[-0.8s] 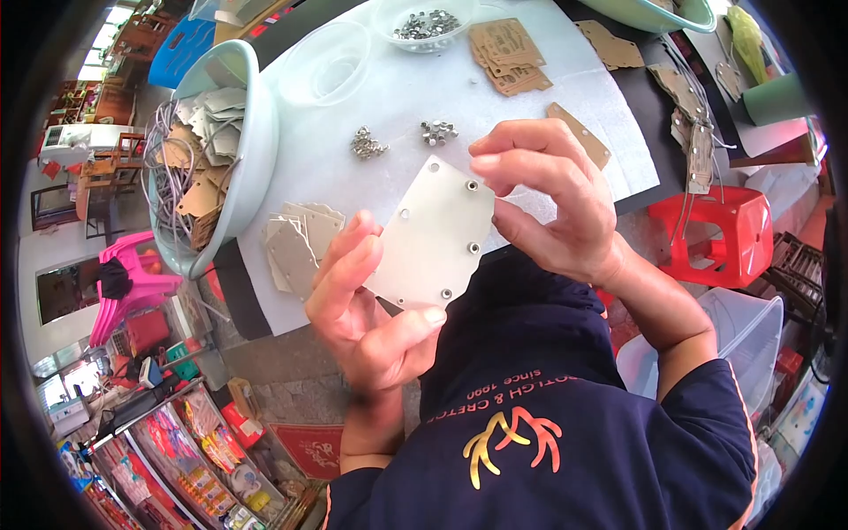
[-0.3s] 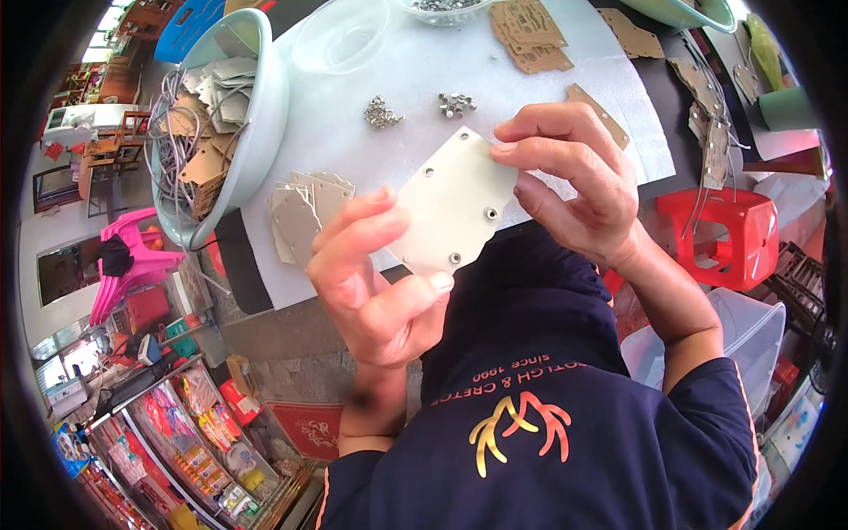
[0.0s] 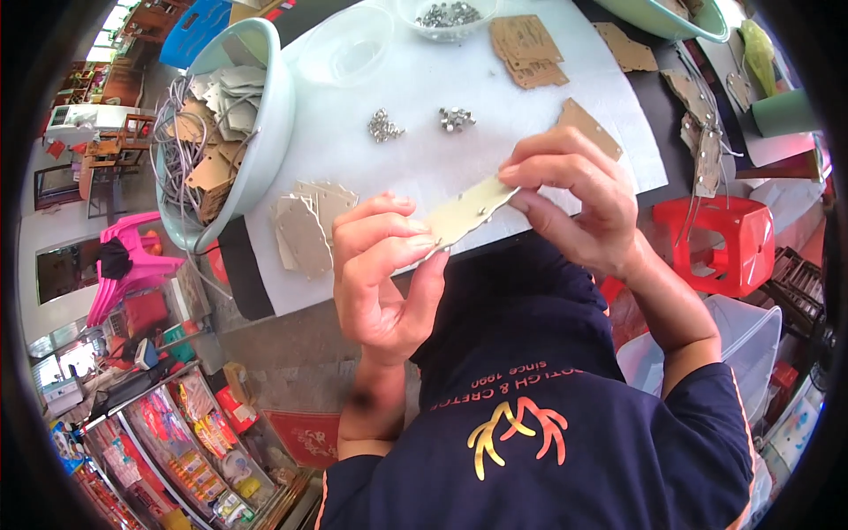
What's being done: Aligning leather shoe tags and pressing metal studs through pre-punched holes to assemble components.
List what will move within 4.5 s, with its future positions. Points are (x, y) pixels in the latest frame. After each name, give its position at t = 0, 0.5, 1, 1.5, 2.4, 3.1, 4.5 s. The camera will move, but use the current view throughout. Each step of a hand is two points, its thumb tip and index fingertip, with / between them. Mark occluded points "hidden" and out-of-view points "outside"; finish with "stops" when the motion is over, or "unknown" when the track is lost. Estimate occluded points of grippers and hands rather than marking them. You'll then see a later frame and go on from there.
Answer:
studded tag with white back and brown front: (461, 216) (479, 198) hidden hidden hidden hidden hidden
brown printed leather tag: (526, 40) (526, 40) (526, 40) (513, 44) (465, 215) (374, 322) (346, 238)
off-white punched leather tag: (302, 238) (302, 238) (302, 238) (302, 238) (302, 238) (304, 245) (369, 221)
left hand: (437, 246)/(414, 249) (424, 228)/(413, 209) (424, 214)/(423, 205) (429, 217)/(429, 209) (450, 249)/(450, 206) (369, 330)/(382, 308) (318, 263)/(350, 215)
right hand: (516, 197)/(510, 173) (530, 189)/(525, 181) (655, 15)/(629, 5) (526, 52)/(519, 7) (504, 167)/(486, 166) (315, 240)/(289, 204) (412, 240)/(409, 241)

